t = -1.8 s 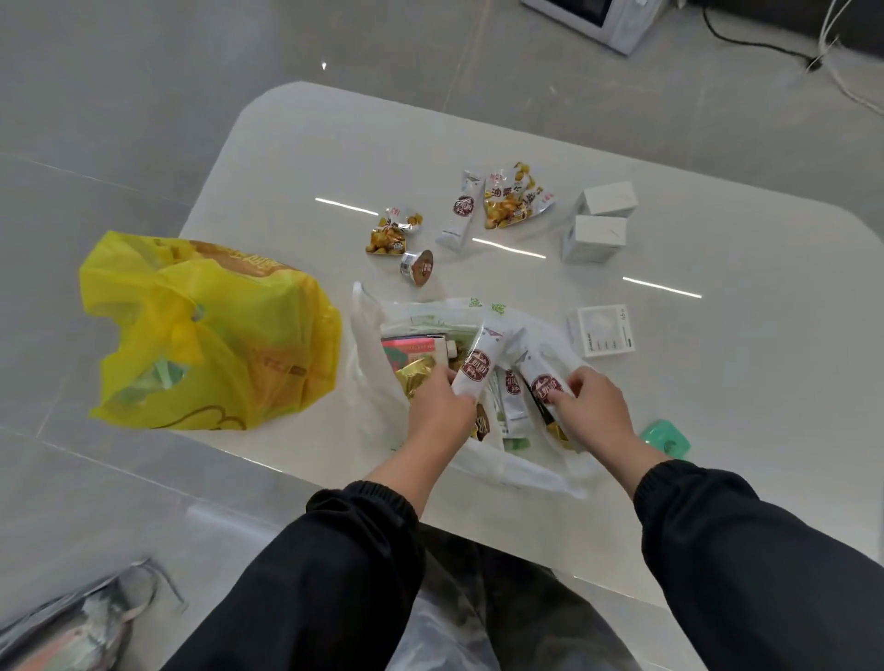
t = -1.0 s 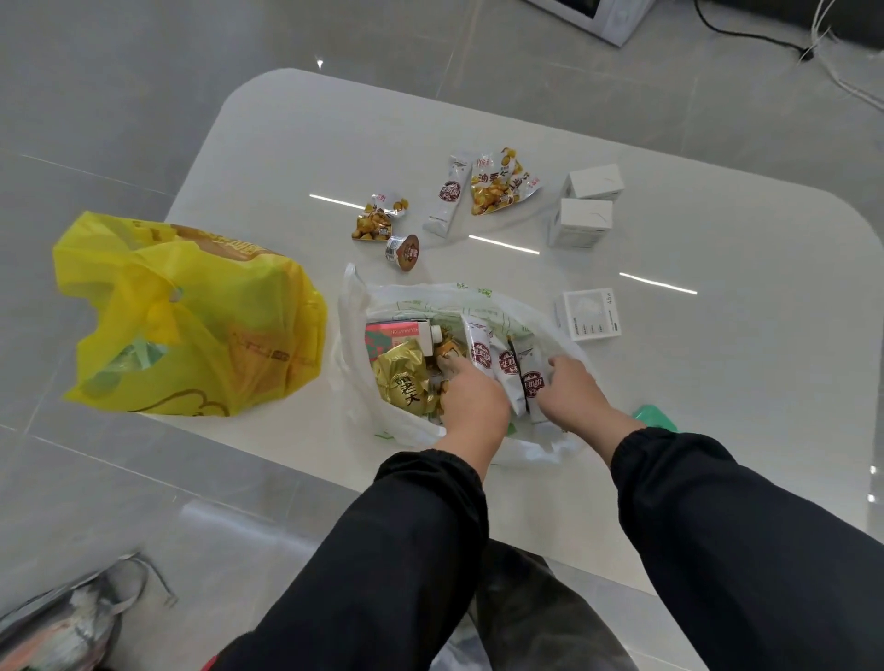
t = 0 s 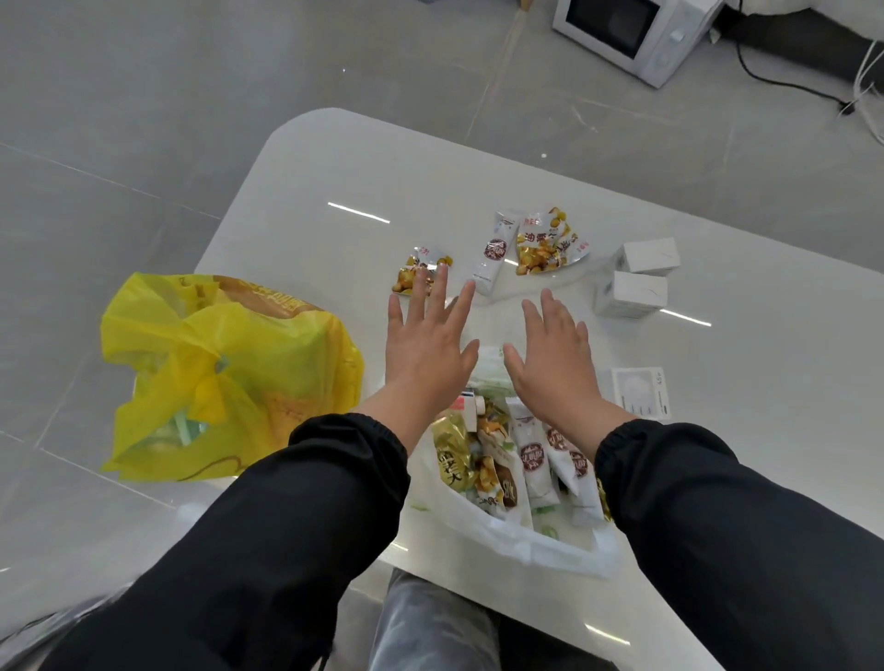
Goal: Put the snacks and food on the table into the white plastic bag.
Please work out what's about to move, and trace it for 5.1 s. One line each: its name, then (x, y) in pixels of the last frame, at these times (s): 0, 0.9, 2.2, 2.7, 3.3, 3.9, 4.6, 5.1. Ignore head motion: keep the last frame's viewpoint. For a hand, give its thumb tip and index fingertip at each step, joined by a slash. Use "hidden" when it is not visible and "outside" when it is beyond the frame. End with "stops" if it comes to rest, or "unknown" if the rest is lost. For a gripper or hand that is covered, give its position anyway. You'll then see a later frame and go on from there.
white stick snack packet with brown logo: (495, 252) (492, 240) (566, 302) (593, 428) (573, 458) (581, 470) stops
chestnut snack packet: (420, 271) (430, 260) (489, 290) (484, 430) (483, 466) (466, 502) (466, 502) hidden
small cup with brown lid: (447, 312) (447, 312) (447, 312) (447, 312) (447, 312) (447, 312) (461, 310) (454, 296)
left hand: (474, 332)/(465, 273) (438, 272)/(410, 237) (495, 300)/(479, 282) (498, 436)/(469, 421) (487, 473)/(472, 439) (504, 388)/(501, 329) (461, 306)/(447, 275) (453, 285)/(445, 278)
right hand: (509, 339)/(531, 295) (472, 250)/(501, 221) (548, 322)/(551, 303) (586, 450)/(585, 435) (572, 462)/(571, 465) (553, 400)/(570, 361) (542, 285)/(561, 259) (526, 248)/(563, 233)

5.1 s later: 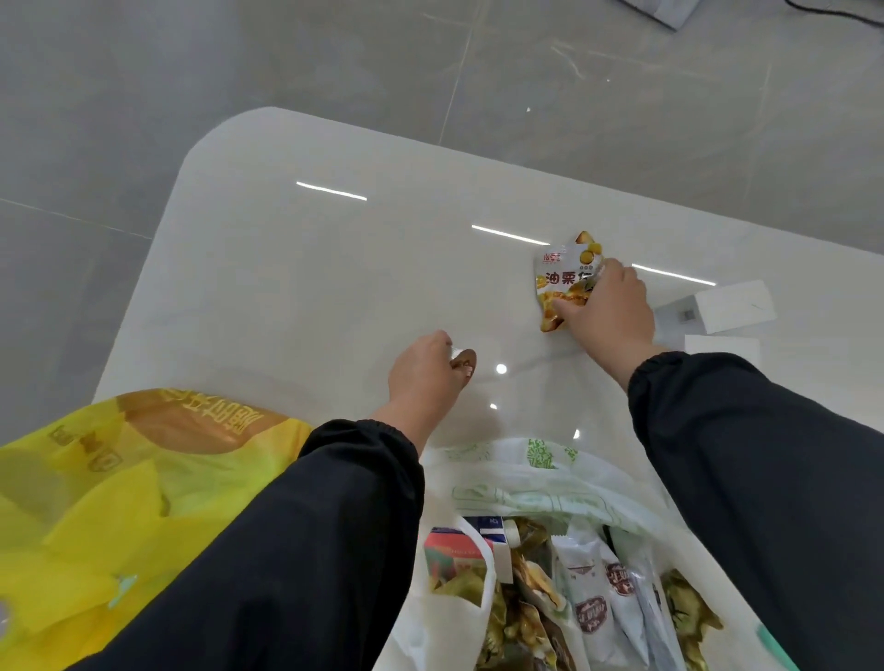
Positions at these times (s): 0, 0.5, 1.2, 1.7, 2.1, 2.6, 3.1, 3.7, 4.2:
chestnut snack packet: (566, 281) (567, 322) (677, 483) (645, 662) outside outside hidden hidden hidden
chestnut snack packet: (599, 303) (599, 303) (599, 303) (599, 303) (599, 303) (599, 303) (599, 303) (586, 304) (654, 427)
small cup with brown lid: (460, 362) (482, 362) (578, 494) (521, 622) (532, 637) stops
left hand: (458, 358)/(446, 344) (492, 357)/(472, 334) (591, 520)/(565, 468) outside/(519, 612) outside/(546, 613) (612, 601)/(612, 526) (561, 373)/(572, 312) (555, 334)/(548, 301) (659, 470)/(631, 448)
right hand: (554, 297)/(601, 271) (582, 328)/(590, 310) (667, 479)/(675, 472) (644, 670)/(652, 617) outside/(632, 609) (687, 612)/(698, 542) (633, 412)/(649, 361) (600, 318)/(599, 310) (687, 438)/(677, 434)

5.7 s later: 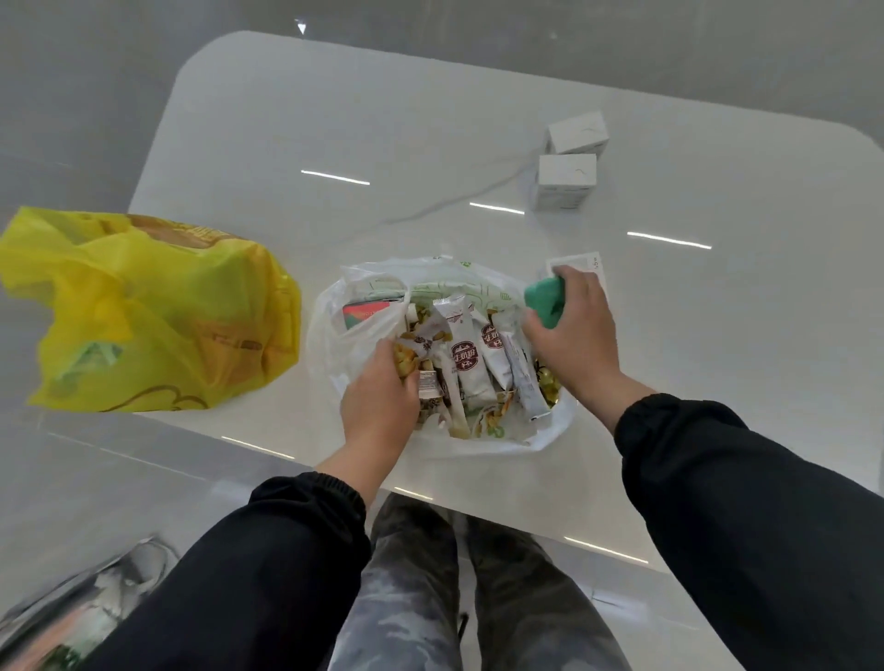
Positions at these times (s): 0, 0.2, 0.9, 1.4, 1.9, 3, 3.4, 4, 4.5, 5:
chestnut snack packet: (421, 343) (422, 345) (440, 375) (440, 375) hidden hidden hidden hidden hidden hidden
small green square container: (546, 299) (479, 350) (487, 371) (487, 371) (447, 348) (382, 282) (325, 203) (199, 30) (238, 41) hidden
white plastic bag: (445, 356) (445, 356) (445, 356) (436, 375) (426, 361) (381, 324) (335, 226) (206, 21) (248, 67) (320, 158)
left hand: (413, 364)/(401, 355) (407, 362)/(399, 359) (413, 333)/(375, 304) (379, 302)/(388, 306) (322, 291)/(345, 299) (251, 231)/(274, 242) outside outside outside (159, 95)/(140, 55)
right hand: (528, 309)/(556, 266) (472, 367)/(475, 311) (527, 327)/(558, 347) (525, 375)/(551, 360) (513, 292)/(511, 294) (453, 277)/(418, 278) (404, 64)/outside outside outside (368, 83)/(391, 38)

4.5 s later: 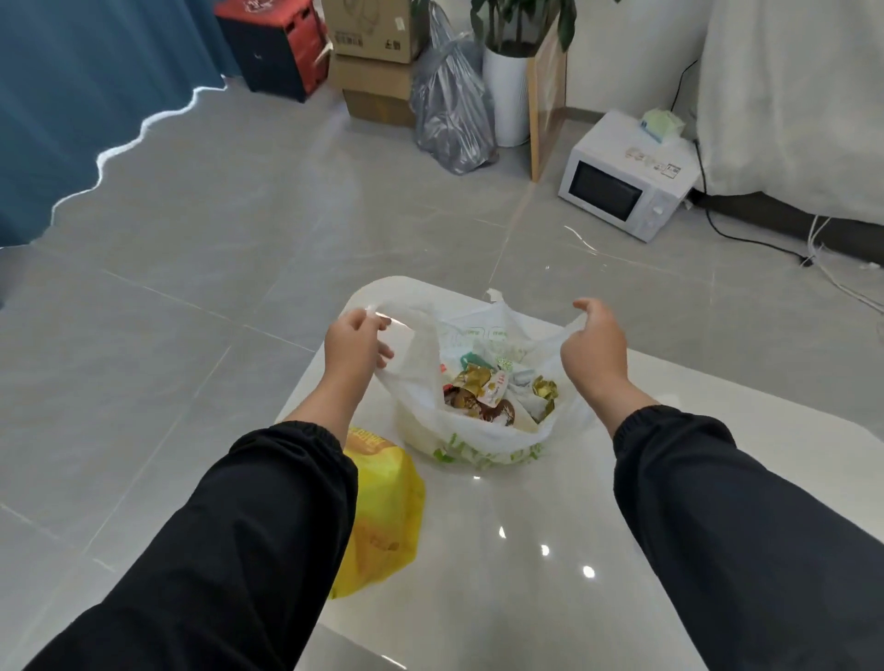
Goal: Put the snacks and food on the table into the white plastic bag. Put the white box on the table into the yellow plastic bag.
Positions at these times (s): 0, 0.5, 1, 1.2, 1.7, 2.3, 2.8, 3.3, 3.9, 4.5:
white plastic bag: (483, 385) (490, 417) (495, 408) stops
white box with product picture: (671, 536) (671, 536) (671, 536) (671, 536) (671, 536) (648, 512) (607, 486) (609, 497) (531, 549) (283, 608)
small white box: (650, 439) (650, 439) (650, 439) (650, 439) (650, 439) (650, 439) (637, 439) (636, 475) (579, 520) (369, 527)
left hand: (370, 318)/(384, 329) (412, 384)/(401, 352) (489, 403)/(509, 347) (581, 475)/(591, 448) (637, 527)/(622, 498) (639, 519)/(616, 510) (592, 486)/(580, 490) (595, 497)/(569, 493) (514, 536)/(491, 531) (305, 602)/(291, 561)
right hand: (591, 340)/(579, 302) (551, 396)/(563, 364) (614, 399)/(637, 356) (646, 446)/(659, 411) (709, 523)/(714, 505) (668, 508)/(658, 512) (651, 451)/(650, 431) (639, 486)/(650, 471) (577, 529)/(587, 504) (351, 532)/(362, 510)

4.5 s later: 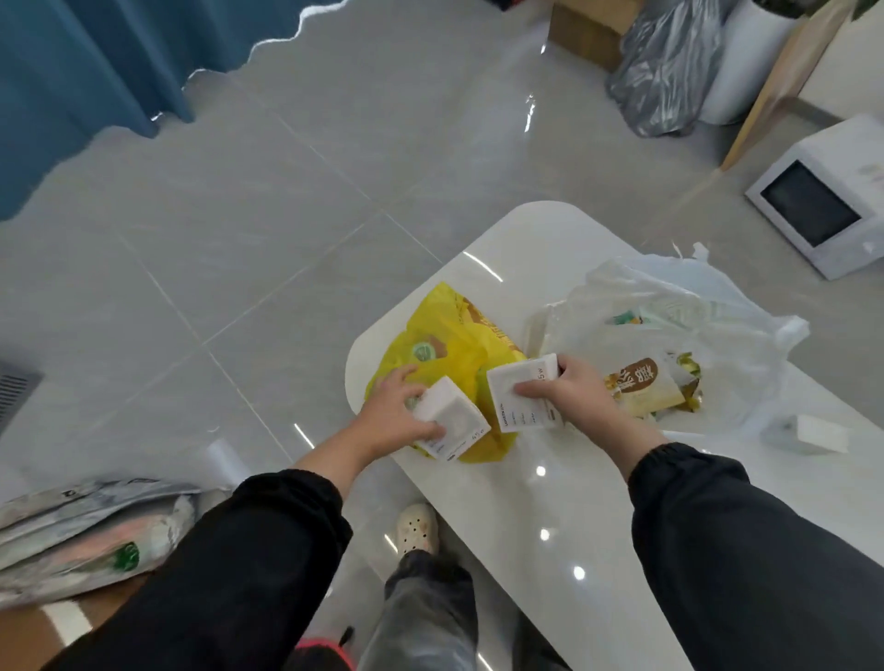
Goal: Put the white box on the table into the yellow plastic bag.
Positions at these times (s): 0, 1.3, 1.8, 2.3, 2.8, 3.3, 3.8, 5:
white box with product picture: (450, 418) (377, 327) (442, 341) (458, 327) (454, 313) stops
small white box: (525, 394) (452, 370) (521, 345) (482, 321) (461, 315) (457, 305) (419, 317) (412, 329)
left hand: (446, 431)/(436, 396) (379, 335)/(354, 322) (426, 356)/(421, 324) (449, 316)/(441, 310) (417, 308)/(404, 262) (397, 290)/(387, 298) (390, 307)/(377, 311) (387, 305)/(377, 314)
right hand: (515, 389)/(526, 376) (440, 365)/(459, 352) (514, 338)/(539, 340) (478, 326)/(500, 319) (460, 325)/(475, 315) (454, 326)/(469, 293) (411, 314)/(430, 304) (412, 330)/(426, 326)

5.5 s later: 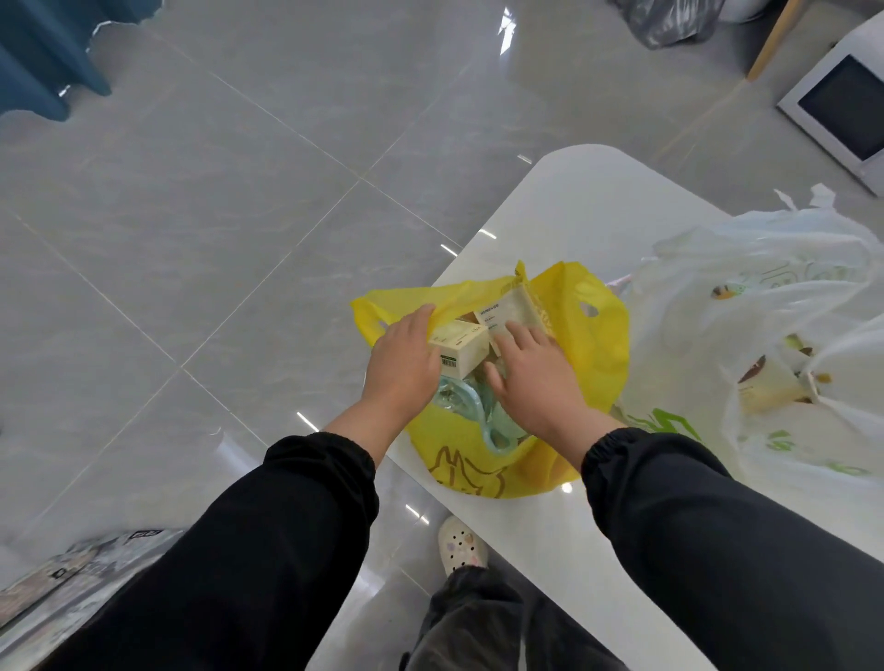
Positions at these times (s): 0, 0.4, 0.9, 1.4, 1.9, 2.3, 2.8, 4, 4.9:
yellow plastic bag: (500, 383) (480, 376) (480, 376) (480, 376) (480, 376) (480, 376) (480, 376) (482, 380) (562, 260)
small white box: outside outside outside outside outside outside outside (512, 350) (574, 222)
left hand: (432, 343)/(427, 301) (542, 387)/(546, 325) (846, 538)/(857, 458) outside outside outside outside/(870, 459) (418, 328)/(384, 325) (529, 185)/(523, 178)
right hand: (487, 360)/(497, 336) (592, 398)/(604, 357) outside outside outside outside outside (543, 321)/(587, 286) (705, 128)/(717, 172)

